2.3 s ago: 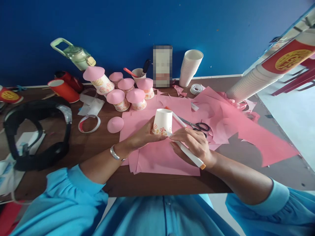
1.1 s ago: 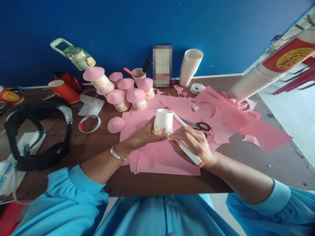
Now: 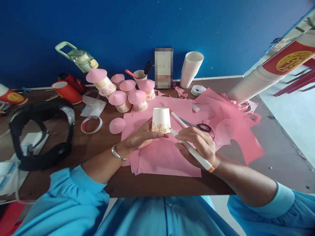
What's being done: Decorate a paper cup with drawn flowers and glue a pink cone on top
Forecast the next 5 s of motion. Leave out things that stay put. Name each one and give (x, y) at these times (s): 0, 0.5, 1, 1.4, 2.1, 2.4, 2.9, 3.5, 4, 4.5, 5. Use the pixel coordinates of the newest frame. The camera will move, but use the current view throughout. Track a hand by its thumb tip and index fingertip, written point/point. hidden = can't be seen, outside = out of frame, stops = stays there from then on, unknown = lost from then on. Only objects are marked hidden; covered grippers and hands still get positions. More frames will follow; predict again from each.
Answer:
white marker with orange end: (193, 152) (189, 147) (189, 149) (190, 149) (190, 151) (190, 150) (189, 152) (189, 152) (189, 150) (189, 150) (189, 153)
left hand: (167, 134)/(169, 123) (169, 136)/(173, 126) (168, 136)/(170, 125) (168, 136)/(173, 119) (164, 139)/(165, 137) (165, 142)/(166, 135) (168, 138)/(171, 130) (167, 138)/(171, 131) (165, 139)/(168, 137) (165, 140)/(167, 137) (167, 138)/(169, 134)

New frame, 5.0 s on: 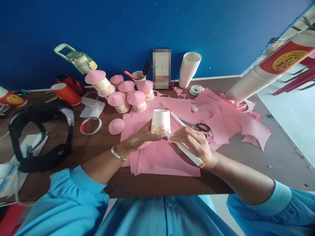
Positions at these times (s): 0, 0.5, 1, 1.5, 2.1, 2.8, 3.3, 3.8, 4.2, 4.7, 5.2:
white marker with orange end: (188, 152) (187, 152) (187, 148) (187, 149) (193, 150) (189, 150) (188, 151) (188, 149) (191, 153) (191, 145) (189, 149)
left hand: (165, 138)/(168, 134) (166, 138)/(172, 130) (163, 139)/(167, 136) (165, 137)/(169, 127) (163, 136)/(167, 125) (166, 136)/(169, 127) (167, 138)/(171, 126) (168, 138)/(169, 128) (166, 138)/(169, 129) (161, 130)/(169, 120) (167, 137)/(169, 126)
right hand: (171, 142)/(167, 139) (171, 142)/(169, 141) (172, 139)/(169, 137) (173, 138)/(170, 138) (177, 140)/(174, 139) (174, 142)/(172, 139) (172, 141)/(169, 139) (172, 140)/(169, 137) (175, 141)/(172, 143) (176, 137)/(173, 135) (174, 141)/(171, 138)

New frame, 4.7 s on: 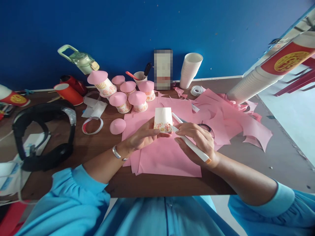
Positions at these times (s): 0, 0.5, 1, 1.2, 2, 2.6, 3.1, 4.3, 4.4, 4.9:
white marker with orange end: (192, 146) (191, 150) (188, 152) (188, 152) (192, 153) (188, 153) (189, 154) (190, 153) (192, 154) (191, 149)
left hand: (163, 131)/(170, 120) (168, 137)/(170, 127) (170, 138)/(171, 126) (170, 138)/(171, 125) (164, 138)/(169, 128) (168, 139)/(173, 124) (165, 143)/(171, 132) (167, 140)/(171, 128) (167, 140)/(170, 129) (164, 132)/(171, 119)
right hand: (177, 137)/(175, 135) (175, 141)/(172, 138) (173, 141)/(170, 140) (173, 141)/(169, 139) (177, 141)/(174, 143) (172, 145)/(169, 142) (174, 143)/(169, 141) (175, 141)/(172, 141) (176, 141)/(173, 143) (176, 140)/(173, 139)

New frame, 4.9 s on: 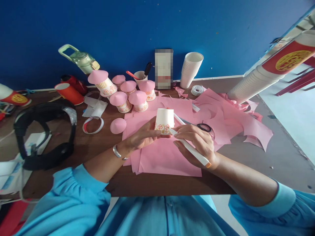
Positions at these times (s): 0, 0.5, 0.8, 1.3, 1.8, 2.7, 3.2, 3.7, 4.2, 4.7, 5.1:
left hand: (164, 132)/(172, 118) (167, 138)/(171, 125) (168, 138)/(173, 124) (168, 139)/(171, 125) (168, 137)/(172, 125) (168, 139)/(173, 120) (170, 138)/(172, 127) (170, 138)/(173, 129) (168, 137)/(171, 127) (165, 136)/(169, 126) (161, 133)/(169, 119)

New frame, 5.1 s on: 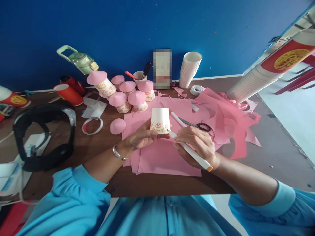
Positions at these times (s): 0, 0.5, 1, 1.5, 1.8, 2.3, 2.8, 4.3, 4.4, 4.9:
white marker with orange end: (191, 152) (189, 154) (190, 152) (189, 152) (189, 153) (188, 154) (189, 139) (185, 130) (184, 129) (182, 128)
left hand: (160, 133)/(168, 119) (164, 137)/(167, 127) (162, 140)/(168, 127) (168, 138)/(172, 126) (162, 132)/(167, 122) (164, 135)/(168, 126) (161, 134)/(169, 121) (169, 137)/(164, 118) (169, 136)/(165, 117) (169, 137)/(163, 116)
right hand: (177, 141)/(173, 142) (174, 144)/(170, 143) (175, 142)/(170, 139) (174, 141)/(170, 140) (174, 143)/(171, 142) (174, 145)/(170, 142) (178, 136)/(171, 133) (171, 132)/(172, 123) (171, 133)/(172, 122) (167, 135)/(171, 122)

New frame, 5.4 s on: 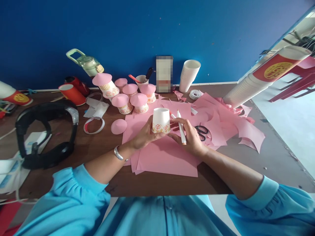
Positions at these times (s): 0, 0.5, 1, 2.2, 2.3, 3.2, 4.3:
white paper cup with drawn flowers: (161, 121) (162, 118) (163, 123) (158, 117) (157, 116) (153, 113) (155, 116)
white marker with orange end: (181, 128) (182, 127) (182, 129) (182, 131) (182, 132) (173, 132) (173, 132)
left hand: (166, 133)/(167, 117) (158, 126)/(167, 118) (165, 135)/(169, 121) (155, 126)/(164, 121) (154, 126)/(163, 120) (141, 114)/(161, 114) (162, 127)/(159, 113)
right hand: (168, 134)/(171, 122) (168, 134)/(172, 122) (168, 132)/(171, 123) (171, 132)/(172, 126) (170, 133)/(172, 128) (168, 132)/(163, 125) (171, 129)/(164, 127)

